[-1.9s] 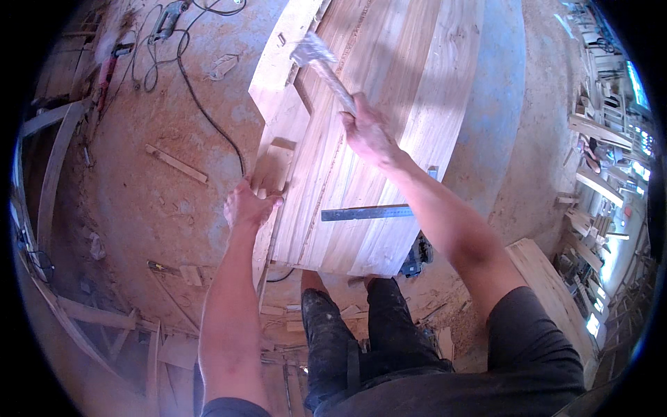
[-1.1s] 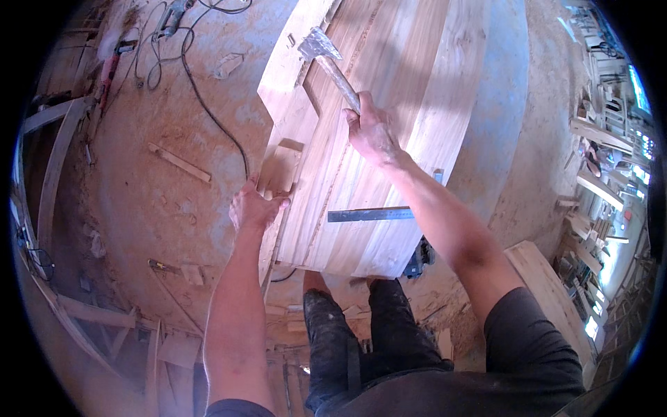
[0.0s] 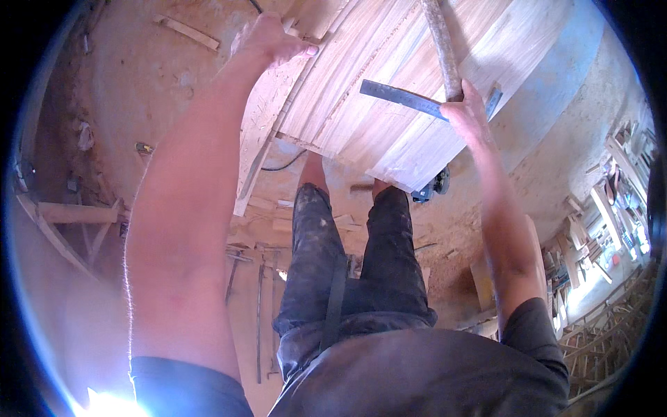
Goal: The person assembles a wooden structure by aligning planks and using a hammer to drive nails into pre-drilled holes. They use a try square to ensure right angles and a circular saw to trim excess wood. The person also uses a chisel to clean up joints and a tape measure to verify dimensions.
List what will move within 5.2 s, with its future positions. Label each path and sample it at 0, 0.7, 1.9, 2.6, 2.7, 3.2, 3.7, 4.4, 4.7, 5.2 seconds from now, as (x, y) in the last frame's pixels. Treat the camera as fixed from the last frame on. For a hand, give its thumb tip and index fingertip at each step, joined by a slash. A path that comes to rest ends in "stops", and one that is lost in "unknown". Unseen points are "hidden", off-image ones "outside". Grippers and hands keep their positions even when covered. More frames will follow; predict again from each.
hatchet with wooden handle: (443, 47) (430, 65) hidden hidden hidden hidden (464, 44) (325, 141) (307, 112) (313, 96)
metal try square: (422, 103) (422, 103) (384, 152) (380, 132) (382, 132) (385, 129) (436, 112) stops
left hand: (314, 52)/(288, 28) (302, 53)/(278, 32) (299, 47)/(276, 35) (296, 47)/(278, 38) (298, 49)/(279, 39) (294, 49)/(275, 41) (305, 56)/(275, 45) (303, 57)/(275, 22) (304, 58)/(274, 20) (304, 57)/(278, 26)
right hand: (445, 106)/(451, 94) (437, 104)/(445, 87) (403, 175)/(395, 170) (398, 143)/(403, 142) (399, 142)/(403, 141) (403, 139)/(407, 138) (466, 87)/(475, 66) (340, 152)/(342, 140) (313, 126)/(316, 114) (321, 116)/(322, 102)

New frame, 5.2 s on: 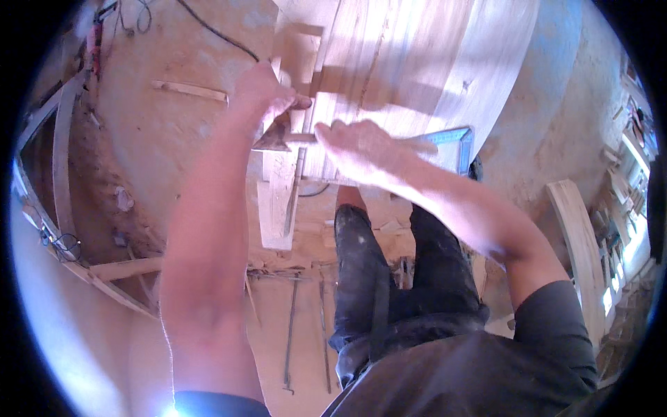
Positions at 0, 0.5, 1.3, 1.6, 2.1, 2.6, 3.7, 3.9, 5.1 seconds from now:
hatchet with wooden handle: (321, 141) (336, 140) outside outside outside outside outside stops
metal try square: (443, 136) (443, 136) (443, 136) (443, 136) (443, 136) (443, 136) (437, 155) (442, 201) hidden
blue electric router: (475, 171) (475, 171) (475, 171) (475, 171) (475, 171) (475, 171) (475, 171) (475, 171) (430, 151)
left hand: (303, 102)/(268, 77) (299, 109)/(269, 67) outside/(275, 1) outside outside outside (326, 133)/(306, 109) (356, 157)/(348, 127) (448, 136)/(442, 130)
right hand: (335, 156)/(332, 142) (341, 157)/(337, 145) outside outside outside outside (442, 173)/(456, 158) (436, 224)/(439, 217) (458, 182)/(453, 179)

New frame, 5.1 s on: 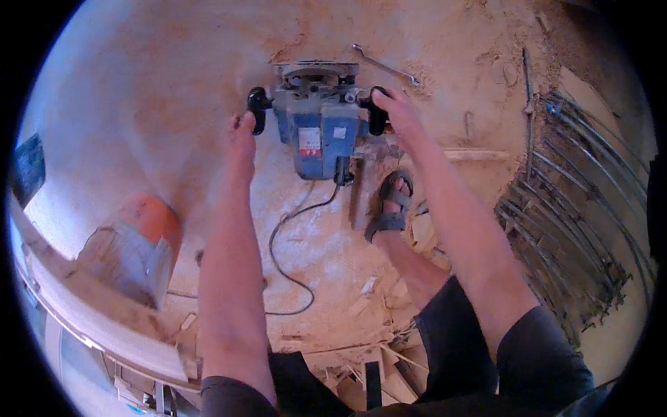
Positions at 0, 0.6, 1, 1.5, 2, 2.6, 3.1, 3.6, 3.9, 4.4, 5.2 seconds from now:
blue electric router: (317, 120) (278, 352) outside outside outside outside outside (97, 388) (81, 371) (65, 347) (47, 304)
left hand: (249, 118)/(248, 118) (245, 287)/(249, 271) (214, 414)/(228, 410) (178, 387)/(183, 388) (179, 392)/(183, 388) (167, 397)/(167, 389) (148, 391)/(147, 384) (107, 368)/(107, 364) (94, 360)/(95, 356) (86, 359)/(88, 354) (75, 351)/(73, 348)
right hand: (375, 95)/(373, 98) (394, 235)/(388, 212) (264, 408)/(264, 389) (179, 373)/(189, 382) (169, 383)/(174, 378) (152, 383)/(158, 383) (117, 368)/(123, 372) (65, 339)/(71, 341) (64, 329)/(54, 317) unknown

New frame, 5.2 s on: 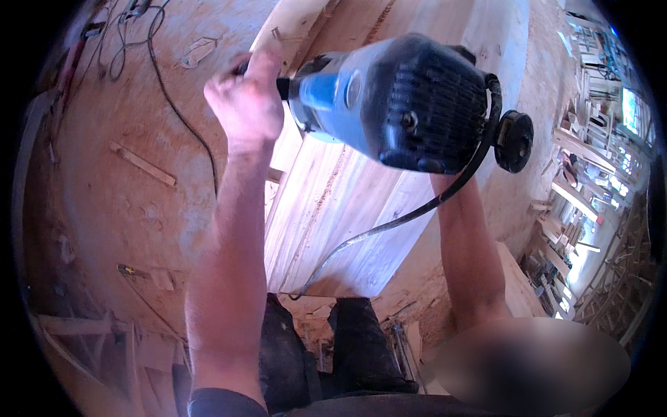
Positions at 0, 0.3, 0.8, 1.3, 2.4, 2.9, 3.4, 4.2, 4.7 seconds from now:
blue electric router: (396, 102) (394, 96) (401, 105) (382, 193) (400, 95) (406, 56) (385, 54) (377, 85) (383, 163)
left hand: (274, 61)/(278, 51) (280, 57)/(285, 50) (281, 79)/(280, 83) (280, 162)/(289, 165) (272, 39)/(281, 22) outside outside (261, 61)/(257, 46) (286, 127)/(285, 132)
right hand: (463, 106)/(458, 95) (460, 104)/(456, 91) (451, 105)/(449, 95) (420, 156)/(426, 154) (418, 105)/(441, 98) (444, 66)/(451, 57) (435, 68)/(443, 71) (410, 92)/(420, 80) (422, 149)/(428, 136)

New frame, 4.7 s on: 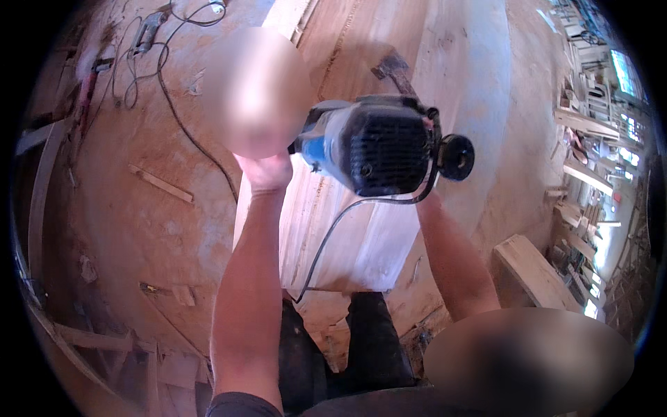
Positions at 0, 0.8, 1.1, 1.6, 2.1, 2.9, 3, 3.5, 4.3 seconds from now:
blue electric router: (367, 146) (318, 255) (308, 289) (388, 312) (419, 274) (430, 231) (427, 232) (426, 236) (443, 245)
left hand: (276, 122)/(277, 128) (243, 250)/(256, 251) (243, 300)/(253, 298) (327, 329)/(327, 326) (373, 309)/(364, 299) (316, 310)/(305, 299) (313, 305)/(306, 292) (318, 301)/(317, 290) (309, 308)/(304, 306)
right hand: (404, 132)/(409, 121) (359, 244)/(361, 237) (347, 282)/(347, 273) (413, 331)/(412, 322) (438, 303)/(437, 301) (440, 251)/(438, 250) (439, 253)/(437, 253) (437, 253)/(434, 252) (435, 268)/(434, 266)

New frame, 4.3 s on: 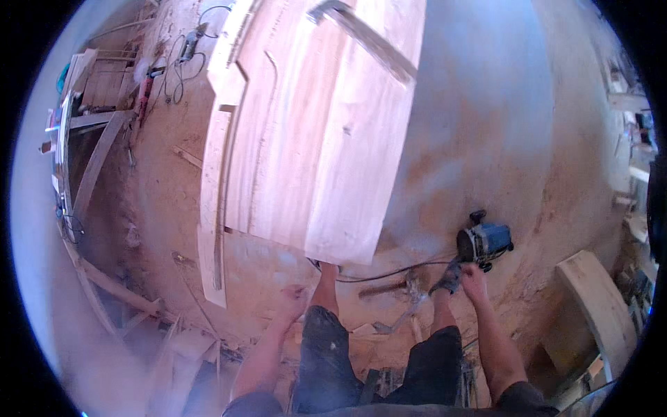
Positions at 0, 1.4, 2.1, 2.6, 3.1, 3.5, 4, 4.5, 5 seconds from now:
hatchet with wooden handle: (365, 38) (278, 267) (324, 303) (478, 313) (491, 331) (406, 363) (193, 324) (175, 251) (188, 181)
left hand: (303, 291)/(300, 289) (215, 254)/(210, 249) (225, 268)/(211, 259) (291, 391)/(289, 384) outside/(356, 414) (277, 410)/(277, 404) (226, 399)/(229, 394) (139, 340)/(139, 332) (97, 151)/(103, 146)
right hand: (465, 268)/(465, 267) (300, 297)/(298, 294) (350, 326)/(357, 318) (480, 329)/(483, 327) (498, 336)/(500, 335) (423, 370)/(433, 368) (230, 334)/(234, 333) (195, 281)/(202, 277) (182, 215)/(192, 216)

